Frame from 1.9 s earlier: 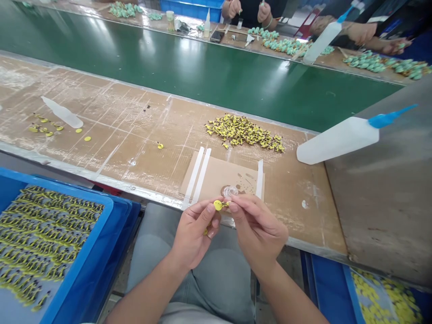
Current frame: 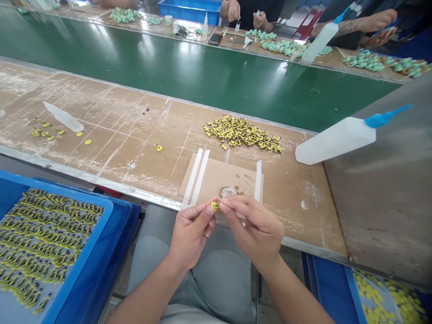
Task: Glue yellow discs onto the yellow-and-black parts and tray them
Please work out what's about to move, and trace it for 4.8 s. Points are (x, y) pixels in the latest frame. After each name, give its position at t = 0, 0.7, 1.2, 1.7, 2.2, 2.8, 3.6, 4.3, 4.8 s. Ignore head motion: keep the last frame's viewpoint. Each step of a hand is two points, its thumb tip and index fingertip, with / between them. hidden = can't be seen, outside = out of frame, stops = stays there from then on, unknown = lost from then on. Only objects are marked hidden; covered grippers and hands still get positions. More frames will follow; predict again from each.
yellow disc: (214, 206) (215, 208) (217, 213) (212, 211) (211, 213) (214, 213) (210, 214) (205, 216) (204, 220)
yellow-and-black part: (218, 204) (219, 207) (221, 213) (217, 212) (217, 215) (220, 216) (215, 217) (209, 217) (208, 220)
handful of yellow discs: hidden (196, 224) (196, 229) (190, 225) (189, 228) (188, 229) (187, 231) (185, 229) (163, 228)
left hand: (212, 208)/(216, 199) (215, 213)/(217, 199) (218, 218)/(219, 203) (213, 216)/(213, 206) (211, 220)/(208, 211) (212, 223)/(214, 209) (209, 223)/(208, 211) (206, 221)/(204, 209) (205, 226)/(205, 215)
right hand: (226, 210)/(223, 205) (228, 214)/(224, 209) (229, 218)/(227, 215) (224, 216)/(225, 212) (223, 218)/(225, 212) (224, 222)/(228, 217) (221, 222)/(225, 217) (217, 222)/(220, 214) (215, 220)/(218, 214)

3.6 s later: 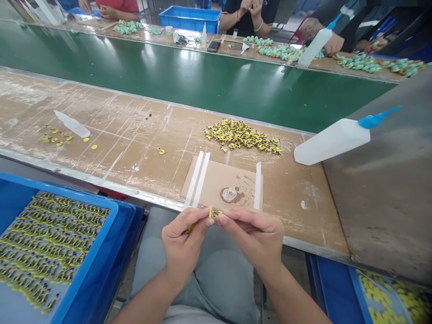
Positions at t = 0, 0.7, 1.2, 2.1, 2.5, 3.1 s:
yellow disc: (211, 212) (208, 213) (207, 217) (172, 167) (162, 154) (166, 152)
yellow-and-black part: (215, 214) (212, 213) (210, 216) (173, 165) (164, 151) (166, 150)
yellow disc: hidden hidden hidden (141, 216) (138, 217) (195, 217)
handful of yellow discs: (190, 229) (188, 227) (167, 227) (136, 227) (134, 226) (183, 245)
left hand: (210, 222)/(209, 210) (207, 220)/(206, 208) (207, 225)/(206, 214) (139, 207)/(141, 194) (137, 202)/(139, 192) (194, 220)/(200, 215)
right hand: (222, 220)/(225, 215) (218, 220)/(221, 213) (216, 219)/(219, 212) (168, 152)/(167, 152) (165, 157)/(168, 149) (198, 219)/(197, 219)

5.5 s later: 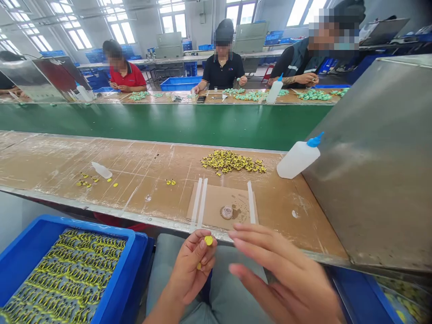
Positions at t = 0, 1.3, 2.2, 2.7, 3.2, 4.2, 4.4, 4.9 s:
yellow disc: (209, 240) (201, 231) (201, 216) (205, 202) (206, 205) stops
yellow-and-black part: hidden hidden (219, 176) (230, 202) (229, 206) (228, 207) (225, 208) (233, 204)
handful of yellow discs: (199, 265) hidden (195, 236) (202, 220) (201, 222) stops
left hand: (207, 241)/(209, 234) (200, 232)/(201, 224) (201, 219)/(198, 212) (205, 205)/(202, 199) (205, 206)/(204, 201) stops
right hand: (234, 267)/(230, 248) (225, 209)/(222, 205) (223, 179)/(220, 179) (234, 205)/(233, 201) (234, 210)/(232, 204) (233, 210)/(228, 205) (232, 212)/(225, 206) (238, 205)/(238, 199)

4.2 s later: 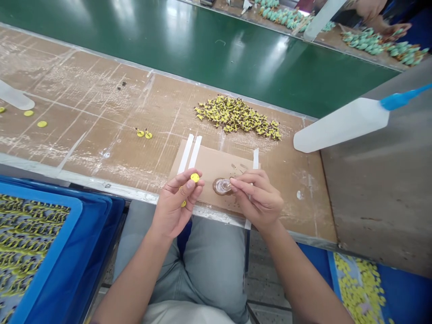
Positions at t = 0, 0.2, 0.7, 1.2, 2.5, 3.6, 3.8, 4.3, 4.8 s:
yellow disc: (195, 177) (195, 177) (195, 181) (209, 198) (208, 198) (202, 200) (203, 201) (198, 203) (196, 204)
yellow-and-black part: (228, 184) (224, 185) (239, 182) (220, 196) (213, 198) (206, 200) (207, 201) (202, 203) (200, 203)
handful of yellow discs: (184, 203) (183, 204) (183, 206) (191, 209) (188, 212) (181, 215) (179, 217) (174, 221) (172, 223)
left hand: (194, 182)/(191, 171) (194, 182)/(192, 171) (195, 185)/(192, 173) (208, 201)/(209, 188) (207, 202)/(206, 191) (201, 205)/(202, 196) (201, 208)/(203, 196) (198, 211)/(199, 199) (195, 211)/(196, 200)
right hand: (235, 188)/(231, 182) (231, 190)/(226, 183) (246, 184)/(250, 177) (229, 201)/(236, 192) (219, 207)/(224, 203) (214, 206)/(216, 200) (214, 205)/(218, 200) (208, 209)/(212, 204) (205, 210)/(209, 206)

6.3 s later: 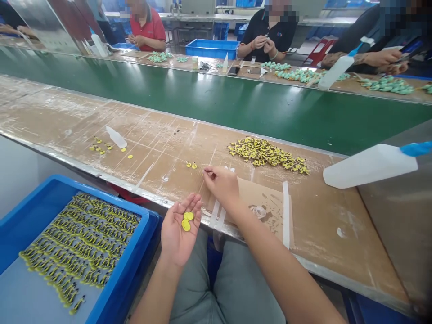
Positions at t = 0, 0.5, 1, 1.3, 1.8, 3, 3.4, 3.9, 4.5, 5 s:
yellow disc: (220, 197) (208, 181) (200, 170) stops
yellow-and-black part: (222, 195) (209, 180) (200, 169) stops
yellow disc: (189, 216) (184, 215) (196, 220) (220, 230) (242, 243) (234, 232) (226, 228) (227, 228) (227, 223) (230, 213)
handful of yellow discs: (186, 224) (181, 224) (194, 229) (207, 238) (225, 250) (232, 261) (219, 255) (218, 255) (220, 251) (223, 237)
left hand: (182, 202)/(193, 195) (178, 203)/(189, 193) (193, 208)/(202, 194) (214, 219)/(218, 210) (245, 247)/(241, 236) (234, 232)/(233, 228) (226, 235)/(224, 221) (225, 235)/(224, 221) (227, 228)/(224, 216) (229, 218)/(226, 206)
right hand: (206, 172)/(204, 171) (201, 170)/(203, 165) (202, 224)/(199, 221) (226, 233)/(219, 229) (248, 243)/(242, 225) (303, 158)/(300, 154) (306, 174)/(297, 166) (281, 175)/(281, 172) (286, 177)/(283, 180) (290, 181)/(287, 180)

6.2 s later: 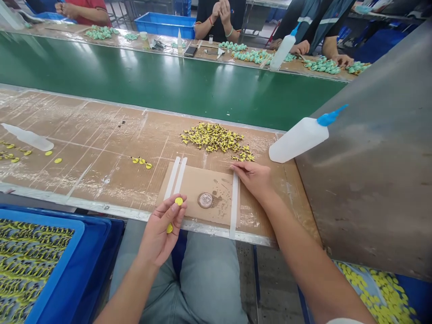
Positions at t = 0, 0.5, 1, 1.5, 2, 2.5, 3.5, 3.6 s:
yellow disc: (179, 202) (180, 190) (181, 189) (180, 192) (180, 193) (179, 193) (181, 202) (181, 202)
yellow-and-black part: (232, 167) (233, 168) (210, 196) (206, 198) (210, 197) (206, 198) (221, 194) (222, 195)
handful of yellow discs: (169, 229) (173, 214) (173, 214) (171, 217) (170, 217) (169, 218) (171, 228) (171, 228)
left hand: (177, 206)/(176, 195) (179, 192)/(180, 184) (180, 193)/(179, 184) (180, 195)/(179, 185) (180, 196)/(179, 186) (179, 196)/(178, 187) (178, 204)/(179, 195) (178, 204)/(179, 195)
right hand: (233, 168)/(231, 165) (236, 171)/(237, 166) (215, 201)/(212, 197) (212, 201)/(207, 197) (216, 201)/(210, 196) (213, 202)/(207, 198) (224, 192)/(223, 188) (225, 192)/(222, 189)

